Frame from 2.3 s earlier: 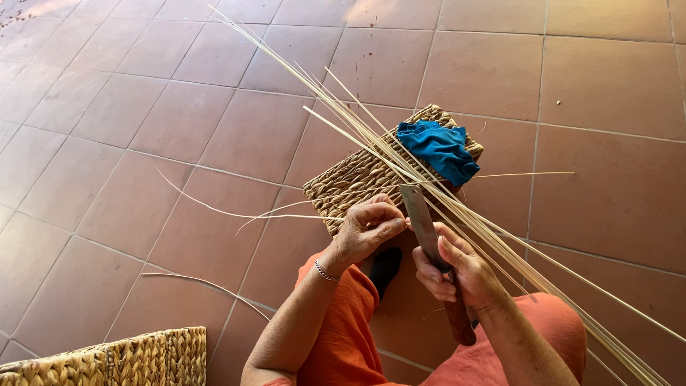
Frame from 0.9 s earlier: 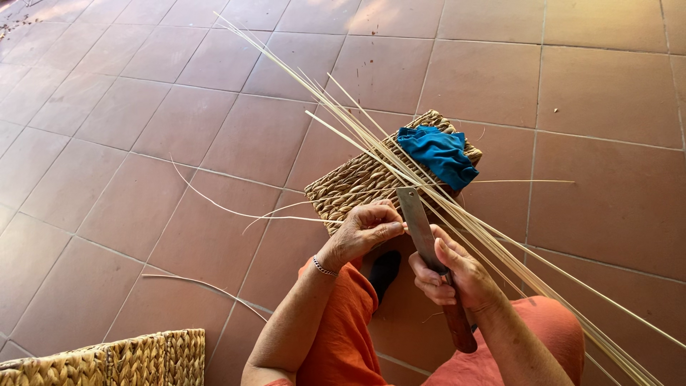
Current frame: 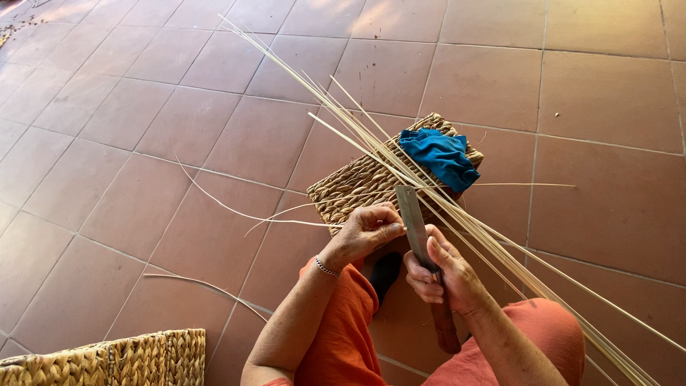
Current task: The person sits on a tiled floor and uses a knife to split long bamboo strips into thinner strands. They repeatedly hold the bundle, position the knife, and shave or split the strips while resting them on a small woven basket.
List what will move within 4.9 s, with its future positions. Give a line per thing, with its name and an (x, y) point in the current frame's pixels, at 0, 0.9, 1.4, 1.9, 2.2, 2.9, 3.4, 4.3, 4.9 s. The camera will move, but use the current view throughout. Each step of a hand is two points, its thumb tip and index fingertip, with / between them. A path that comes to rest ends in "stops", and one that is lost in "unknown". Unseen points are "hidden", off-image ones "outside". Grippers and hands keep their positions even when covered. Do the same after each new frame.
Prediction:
knife with wooden handle: (429, 267) (436, 267) (436, 267) (435, 267) (432, 268) (429, 256) (435, 259) (437, 253) (438, 253)
long thin bamboo strip: (283, 221) (283, 217) (282, 215) (282, 214) (282, 214) (279, 226) (273, 228) (277, 248) (281, 246)
right hand: (436, 236)/(410, 231) (444, 239)/(413, 233) (443, 239)/(412, 233) (442, 239)/(412, 232) (439, 238)/(411, 232) (435, 226)/(415, 226) (448, 225)/(407, 221) stops

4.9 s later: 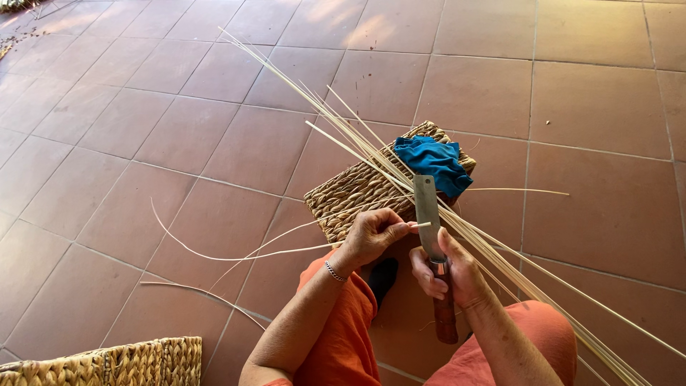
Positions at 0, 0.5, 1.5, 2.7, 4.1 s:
knife with wooden handle: (436, 257) (439, 252) hidden (522, 295) (475, 280)
long thin bamboo strip: (281, 252) (291, 255) (297, 256) (304, 272) (397, 247)
left hand: (408, 227)/(404, 228) (409, 226)/(410, 225) (391, 319)/(383, 314) (395, 318)/(377, 297) (395, 254)/(374, 254)
right hand: (449, 227)/(410, 226) (452, 223)/(417, 223) (458, 313)/(426, 302) (548, 308)/(481, 287) (495, 281)/(441, 239)

